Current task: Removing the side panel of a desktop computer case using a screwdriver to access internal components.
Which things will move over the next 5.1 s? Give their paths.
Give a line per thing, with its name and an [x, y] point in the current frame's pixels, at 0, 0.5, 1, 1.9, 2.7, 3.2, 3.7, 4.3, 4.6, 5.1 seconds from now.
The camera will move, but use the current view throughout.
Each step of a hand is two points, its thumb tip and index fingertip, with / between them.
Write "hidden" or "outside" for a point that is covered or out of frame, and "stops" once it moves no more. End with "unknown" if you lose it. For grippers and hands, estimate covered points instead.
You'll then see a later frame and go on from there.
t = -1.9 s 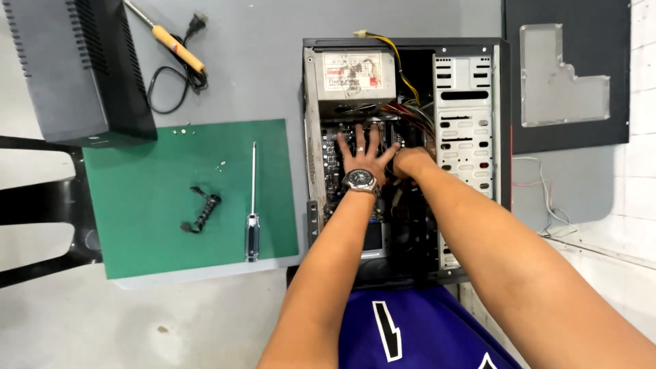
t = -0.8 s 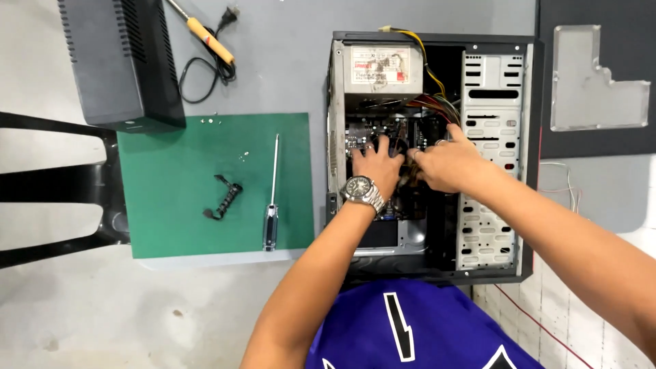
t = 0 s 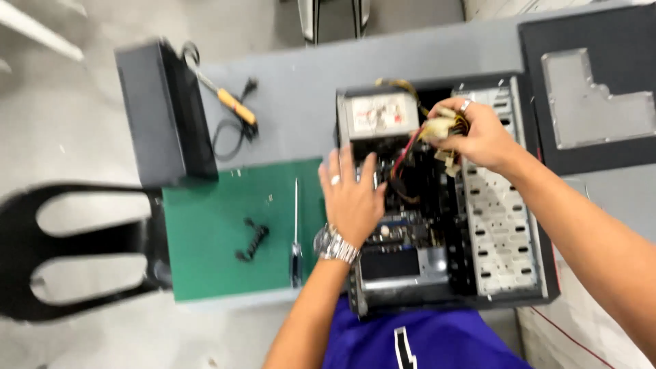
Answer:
bundle of colored power supply cables: [443, 131] [412, 43] [402, 81] [414, 80] stops
thin CPU fan cable with white plug: hidden [406, 184] [406, 184] hidden hidden hidden hidden hidden hidden [425, 163]
left hand: [385, 188]/[373, 157] [367, 191]/[367, 163] [364, 187]/[369, 165] [394, 196]/[392, 171] [409, 207]/[396, 161] [404, 197]/[400, 169] [404, 182]/[403, 171] [402, 179]/[402, 168] [406, 181]/[403, 169] [398, 198]/[393, 175]
right hand: [435, 141]/[429, 112] [412, 43]/[425, 22] [397, 40]/[386, 59] [391, 158]/[400, 158] [410, 149]/[413, 146] [413, 155]/[410, 159] [413, 158]/[411, 163] [414, 157]/[413, 164] [418, 159]/[417, 162] [437, 171]/[433, 166]

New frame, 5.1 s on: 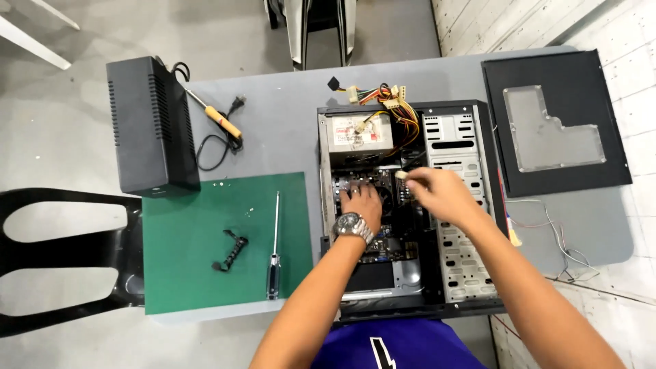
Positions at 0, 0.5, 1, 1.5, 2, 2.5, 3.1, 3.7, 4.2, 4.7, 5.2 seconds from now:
clear-handled screwdriver: [276, 251] [276, 251] [276, 251] [276, 252] [281, 258] [509, 291] [484, 237] [545, 265] [581, 282] [590, 250] [585, 271]
thin CPU fan cable with white plug: [400, 178] [397, 247] [386, 225] [386, 225] [386, 225] [386, 225] [397, 252] [397, 245] [396, 252] [400, 251] [397, 242]
left hand: [375, 211]/[371, 189] [343, 254]/[319, 223] [331, 249]/[323, 229] [280, 284]/[268, 276] [276, 310]/[265, 286] [419, 278]/[408, 261] [398, 287]/[391, 288] [399, 285]/[390, 288] [411, 305]/[385, 297] [411, 308]/[387, 290] [436, 256]/[432, 226]
right hand: [409, 184]/[406, 180] [396, 288]/[382, 272] [378, 317]/[376, 298] [388, 297]/[383, 283] [374, 301]/[382, 266] [518, 256]/[501, 236] [484, 207]/[471, 193] [505, 216]/[505, 208] [532, 254]/[515, 256] [526, 235]/[510, 239] [520, 247]/[503, 244]

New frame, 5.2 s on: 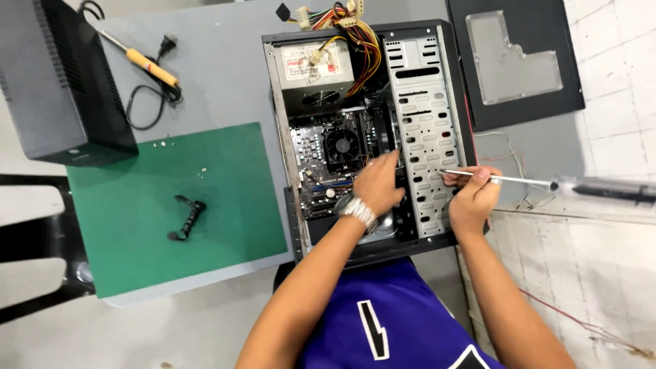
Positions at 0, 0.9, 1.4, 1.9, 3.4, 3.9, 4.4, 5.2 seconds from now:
clear-handled screwdriver: [548, 183] [504, 181] [485, 177] [455, 139] [446, 140] [451, 143] [450, 152] [449, 151]
thin CPU fan cable with white plug: [362, 186] [353, 175] stops
hard disk drive: [398, 174] [380, 179] [343, 154] [207, 241] [251, 208] stops
small silver screw: [204, 170] [204, 170] [204, 170] [204, 170] [204, 170] [204, 170] [204, 170] [190, 166]
left hand: [404, 194]/[398, 164] [370, 195]/[368, 179] [344, 193]/[338, 182] [206, 272]/[205, 260] [218, 196]/[216, 193] [182, 161]/[177, 161] [184, 169]/[166, 154] [193, 167]/[207, 165]
right hand: [487, 169]/[470, 170] [490, 171]/[480, 172] [492, 171]/[466, 174] [453, 176]/[458, 176] [445, 180]/[452, 156] [447, 182]/[457, 159] stops

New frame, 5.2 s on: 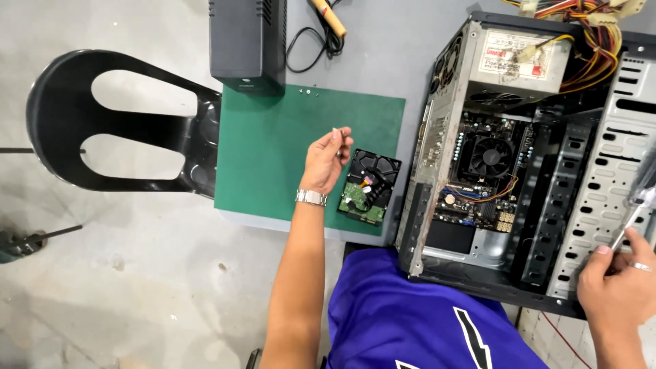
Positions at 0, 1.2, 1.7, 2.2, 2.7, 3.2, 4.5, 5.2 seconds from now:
clear-handled screwdriver: [632, 217] [636, 204] [638, 209] outside outside outside outside outside
hard disk drive: [368, 187] [368, 187] [371, 182] [353, 179] outside outside outside outside
small silver screw: [336, 130] [326, 121] [342, 113] stops
left hand: [339, 132]/[349, 133] [329, 124]/[324, 116] [403, 202]/[353, 162] [375, 198]/[330, 152] [589, 34]/outside outside [444, 207]/[419, 182] [439, 219]/[423, 180]
right hand: [604, 249]/[631, 231] [605, 247]/[631, 228] [612, 255]/[630, 232] [625, 257]/[632, 231] outside outside outside outside

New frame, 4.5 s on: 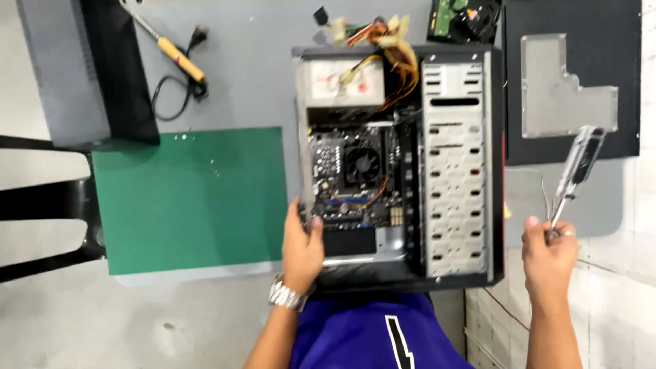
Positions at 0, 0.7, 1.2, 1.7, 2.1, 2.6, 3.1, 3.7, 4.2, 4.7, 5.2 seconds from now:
clear-handled screwdriver: [566, 195] [544, 308] [564, 288] [554, 194] [524, 194] [538, 201] [538, 201] [518, 197] [527, 207] [582, 143] [195, 141]
left hand: [317, 220]/[296, 201] [312, 233]/[295, 199] [313, 232]/[295, 199] [311, 231]/[290, 200] [315, 192]/[287, 180] [309, 90]/[285, 95] [304, 91]/[290, 98] [308, 91]/[285, 97] [302, 99]/[280, 100] [310, 164]/[294, 142] [119, 154]/[130, 130]
right hand: [534, 220]/[544, 233] [574, 297]/[562, 291] [622, 292]/[613, 280] [540, 202]/[562, 196] [511, 193]/[525, 187] [445, 145]/[451, 130] [356, 82]/[372, 82] [512, 191]/[526, 180] [527, 202]/[527, 197] [580, 156]/[573, 177] [209, 142]/[211, 143]

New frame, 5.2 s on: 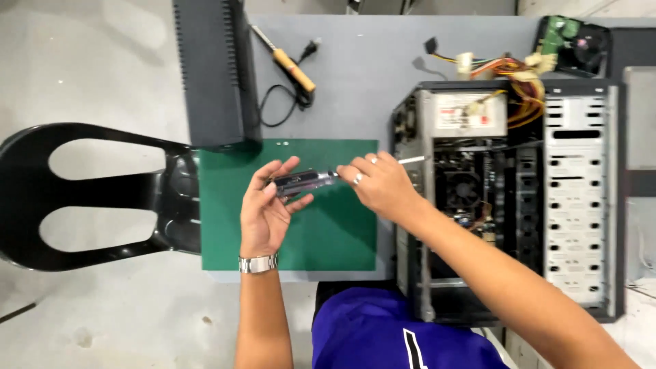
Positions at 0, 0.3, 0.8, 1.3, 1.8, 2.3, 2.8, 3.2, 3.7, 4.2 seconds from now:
clear-handled screwdriver: [340, 174] [332, 155] [332, 156] [332, 154] [332, 154] [333, 152] [332, 153] [331, 152] [332, 146] [336, 147]
left hand: [272, 186]/[277, 163] [266, 177]/[268, 161] [272, 174]/[273, 163] [272, 172]/[272, 160] [272, 171]/[272, 159] [273, 169]/[273, 157] [272, 170]/[272, 158] [270, 166]/[269, 155] [267, 152]/[271, 151] [272, 148]/[280, 165]
right hand: [346, 174]/[344, 174] [340, 149]/[336, 150] [335, 154]/[330, 151] [334, 152]/[334, 150] [331, 151]/[335, 150] [332, 150]/[335, 149] [330, 150]/[334, 149] [330, 148]/[333, 147] stops

